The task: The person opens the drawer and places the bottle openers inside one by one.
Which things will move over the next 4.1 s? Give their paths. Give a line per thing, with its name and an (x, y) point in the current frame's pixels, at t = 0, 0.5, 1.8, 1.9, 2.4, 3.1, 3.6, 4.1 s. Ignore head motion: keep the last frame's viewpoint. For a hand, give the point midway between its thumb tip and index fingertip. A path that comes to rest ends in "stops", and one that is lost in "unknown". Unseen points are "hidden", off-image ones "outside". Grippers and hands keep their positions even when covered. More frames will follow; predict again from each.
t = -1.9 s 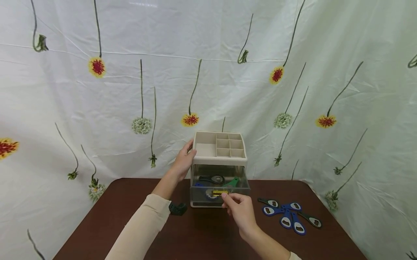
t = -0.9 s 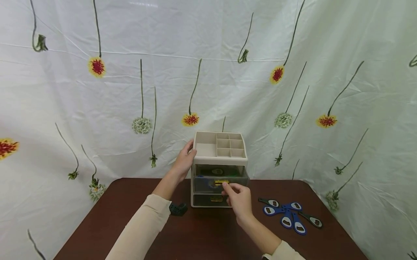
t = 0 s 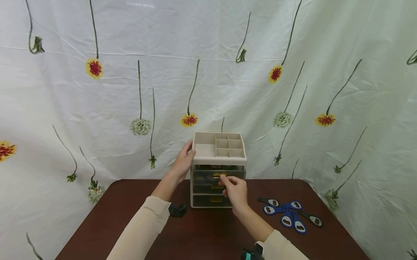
right hand: (212, 177) (211, 173) (211, 173) (212, 175) (212, 185) (208, 187) stops

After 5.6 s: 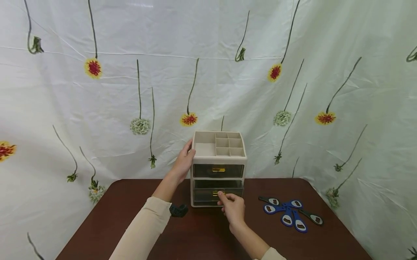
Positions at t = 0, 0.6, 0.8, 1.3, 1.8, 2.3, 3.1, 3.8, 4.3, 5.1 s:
smoky transparent drawer with gold handle: (218, 191) (218, 193) (218, 193) (218, 195) (219, 196) (218, 197) (219, 200) stops
right hand: (211, 194) (211, 196) (210, 197) (211, 200) (211, 203) (211, 205) (211, 209) (212, 215) (222, 223) (268, 204)

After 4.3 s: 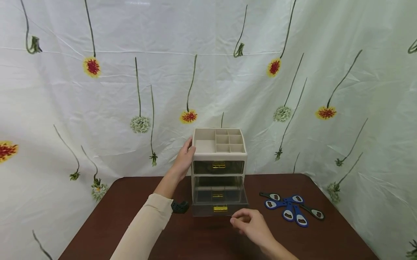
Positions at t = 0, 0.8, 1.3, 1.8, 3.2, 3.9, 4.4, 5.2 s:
blue bottle opener: (300, 216) (300, 216) (300, 216) (300, 214) (296, 201) (275, 189) (257, 183) (222, 184)
right hand: (222, 219) (269, 199) (287, 207) (288, 213) (285, 200) (265, 190) (249, 184) (212, 185)

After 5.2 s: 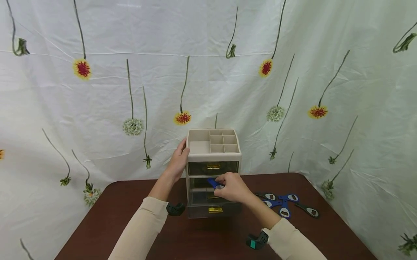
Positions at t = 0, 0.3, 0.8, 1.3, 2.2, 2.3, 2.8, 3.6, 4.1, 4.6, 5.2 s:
blue bottle opener: (216, 185) (207, 187) (198, 187) (197, 197) stops
blue bottle opener: (285, 210) (285, 210) (285, 210) (285, 210) (285, 210) (285, 210) (285, 210) (285, 210) (285, 210) (285, 207) (288, 200)
right hand: (207, 187) (198, 189) (189, 189) (190, 184) (216, 183) (219, 182) (239, 179) (264, 190) (273, 203) (276, 209) (278, 199)

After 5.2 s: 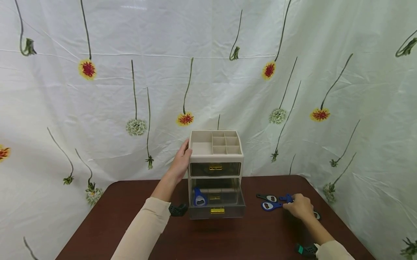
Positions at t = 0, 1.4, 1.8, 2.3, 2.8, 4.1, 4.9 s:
blue bottle opener: (290, 201) (251, 181) (235, 182) (218, 185) (211, 189) (215, 196) (215, 196)
right hand: (280, 200) (241, 182) (226, 184) (210, 188) (202, 188) (227, 183) (255, 182)

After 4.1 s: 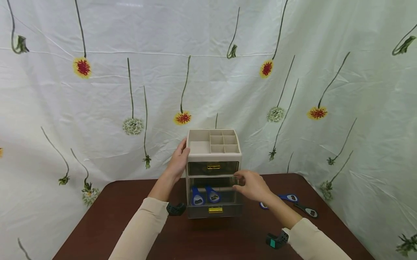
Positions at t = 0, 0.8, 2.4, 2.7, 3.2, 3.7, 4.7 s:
black bottle opener: (307, 210) hidden (305, 208) (306, 208) (305, 208) (302, 201) (284, 191)
right hand: (225, 182) (253, 180) (293, 207) (295, 208) (295, 208) (291, 201) (272, 191)

